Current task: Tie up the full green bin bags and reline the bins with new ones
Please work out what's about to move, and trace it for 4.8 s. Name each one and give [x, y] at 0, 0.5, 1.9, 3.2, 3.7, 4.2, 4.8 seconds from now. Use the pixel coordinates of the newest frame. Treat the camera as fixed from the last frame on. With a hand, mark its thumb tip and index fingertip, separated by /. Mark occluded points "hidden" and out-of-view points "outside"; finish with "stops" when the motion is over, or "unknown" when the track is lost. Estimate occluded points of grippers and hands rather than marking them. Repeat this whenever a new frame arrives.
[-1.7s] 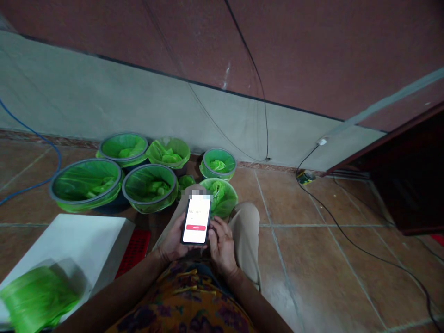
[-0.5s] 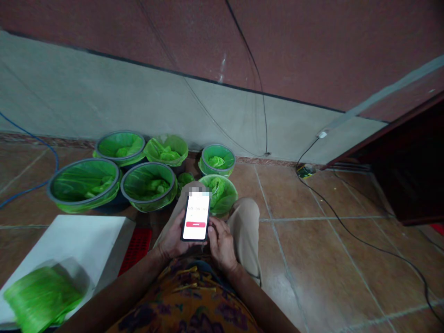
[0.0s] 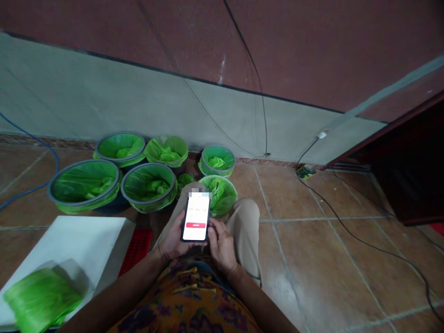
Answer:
smartphone with lit white screen: [196, 217] [196, 217] [196, 216] [117, 233] [114, 242] [105, 245] [103, 241]
left hand: [188, 213]/[203, 212] [189, 214]/[203, 212] [185, 211]/[204, 214] [107, 237]/[130, 225] [94, 260]/[117, 241] [129, 260]/[129, 255] [128, 252]/[127, 252]
right hand: [212, 230]/[207, 221] [212, 229]/[207, 221] [212, 231]/[208, 221] [201, 219]/[197, 213] [189, 224]/[187, 221] [184, 221]/[182, 220] [183, 222]/[182, 220]

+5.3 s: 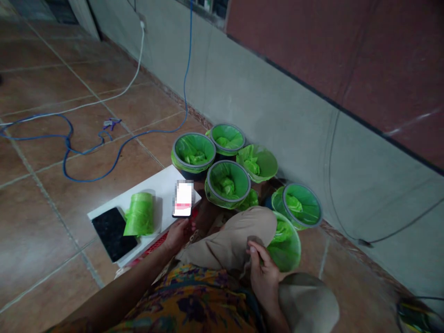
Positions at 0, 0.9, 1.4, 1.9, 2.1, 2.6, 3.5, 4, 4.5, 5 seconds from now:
smartphone with lit white screen: [183, 199] [183, 200] [213, 217] [250, 229] [256, 238] stops
left hand: [192, 220]/[191, 223] [190, 220]/[189, 223] [208, 242]/[207, 253] [235, 265]/[239, 250] [240, 268]/[245, 246] [243, 271]/[249, 252] stops
right hand: [253, 250]/[249, 244] [245, 244]/[241, 240] [237, 204]/[221, 204] [279, 224]/[262, 213] [286, 232]/[269, 220] [290, 237]/[272, 227] [286, 236]/[270, 227] [285, 236]/[271, 229] stops

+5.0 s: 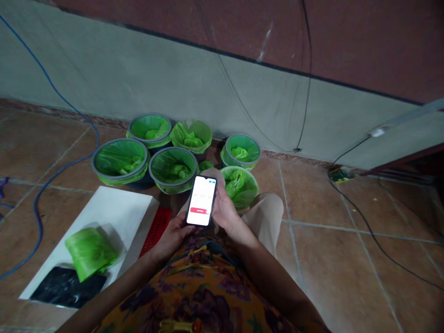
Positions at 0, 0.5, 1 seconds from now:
smartphone with lit white screen: [201, 201] [198, 201] [177, 200]
left hand: [197, 228]/[200, 214] [195, 228]/[197, 214] [179, 226]/[180, 213]
right hand: [218, 184]/[206, 185] [214, 183]/[202, 184] [206, 185]/[192, 191]

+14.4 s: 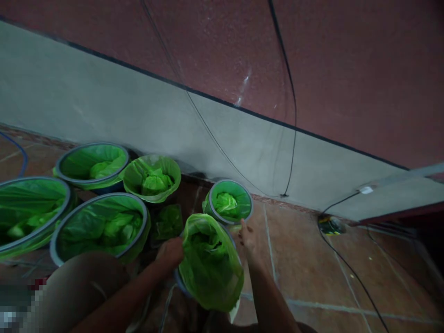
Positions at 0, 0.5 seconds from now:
left hand: [182, 249]/[185, 253] [173, 246]/[173, 255]

